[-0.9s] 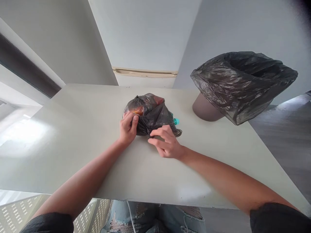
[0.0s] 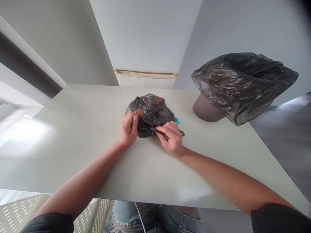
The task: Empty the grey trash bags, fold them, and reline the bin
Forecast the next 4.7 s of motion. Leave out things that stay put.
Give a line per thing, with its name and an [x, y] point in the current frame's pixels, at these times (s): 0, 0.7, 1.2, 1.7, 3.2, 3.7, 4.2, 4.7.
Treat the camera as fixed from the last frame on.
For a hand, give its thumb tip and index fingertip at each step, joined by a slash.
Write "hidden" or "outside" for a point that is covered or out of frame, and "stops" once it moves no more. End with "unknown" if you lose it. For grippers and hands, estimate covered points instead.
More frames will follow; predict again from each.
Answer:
dark grey plastic trash bag: [152, 115] [148, 128] [148, 126] [151, 123] [150, 129] [149, 130] [149, 133] [150, 137]
clear plastic bottle with teal cap: hidden [156, 129] [156, 129] [158, 128] [197, 130] [178, 121] [76, 98] [68, 101]
left hand: [136, 117]/[137, 123] [111, 105]/[118, 113] [122, 104]/[124, 113] [130, 105]/[130, 114] [129, 105]/[130, 114] [131, 106]/[132, 115] unknown
right hand: [159, 130]/[155, 129] [151, 162]/[149, 164] [152, 140]/[145, 138] [152, 138]/[146, 129] [216, 131]/[234, 113] [161, 133]/[163, 121] [73, 116]/[83, 104] [63, 111]/[85, 97]

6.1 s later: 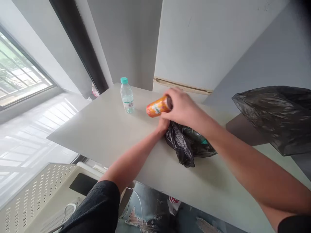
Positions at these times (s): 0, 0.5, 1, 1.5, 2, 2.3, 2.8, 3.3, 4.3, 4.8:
dark grey plastic trash bag: [187, 135] [185, 138] [187, 133] [189, 135] [191, 132] [196, 137] [198, 131] [199, 134] stops
orange soda can: [159, 106] [147, 110] stops
clear plastic bottle with teal cap: hidden hidden hidden [196, 131] [205, 128] [200, 126] [243, 120] [253, 116] [282, 103] [207, 122]
right hand: [163, 115]/[164, 102] [148, 113]/[147, 103] [192, 140]/[198, 148] [193, 135]/[194, 126] [206, 138]/[204, 122] [201, 134]/[196, 121] [229, 125]/[236, 114] unknown

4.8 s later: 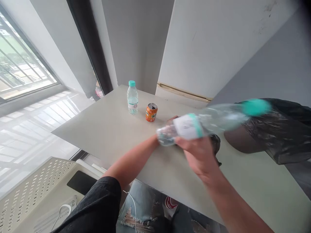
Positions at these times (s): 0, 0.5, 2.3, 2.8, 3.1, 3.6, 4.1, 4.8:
dark grey plastic trash bag: [197, 139] [196, 138] hidden [190, 156] [193, 157] [193, 149] [198, 148] [285, 204]
clear plastic bottle with teal cap: [209, 123] [117, 116] [121, 115] stops
orange soda can: hidden hidden [201, 138] [204, 136] [168, 125] [142, 125] stops
right hand: [172, 137]/[176, 122] [114, 132]/[122, 118] [197, 143]/[202, 131] [201, 145]/[216, 129] [164, 132]/[166, 116] [140, 136]/[143, 117] [201, 149]/[189, 128] [271, 201]/[262, 179]

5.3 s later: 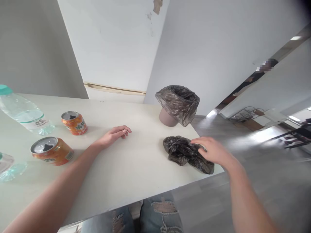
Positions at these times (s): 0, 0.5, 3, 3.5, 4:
small bin with grey liner: [176, 106] [174, 106] [121, 116] stops
clear plastic bottle with teal cap: [7, 167] [7, 167] outside [77, 86] [121, 92]
left hand: [127, 131]/[129, 134] [127, 133]/[116, 140] unknown
right hand: [200, 146]/[190, 142] [175, 105]/[180, 100] unknown

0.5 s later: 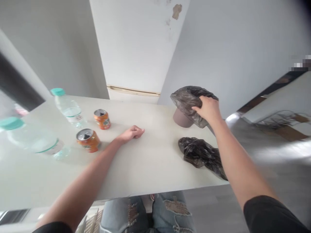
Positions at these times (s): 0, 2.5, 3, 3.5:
small bin with grey liner: [190, 106] [142, 113] stops
clear plastic bottle with teal cap: [35, 140] [50, 73] [114, 85] [143, 91]
right hand: [192, 106]/[197, 100] [58, 68]/[6, 23] unknown

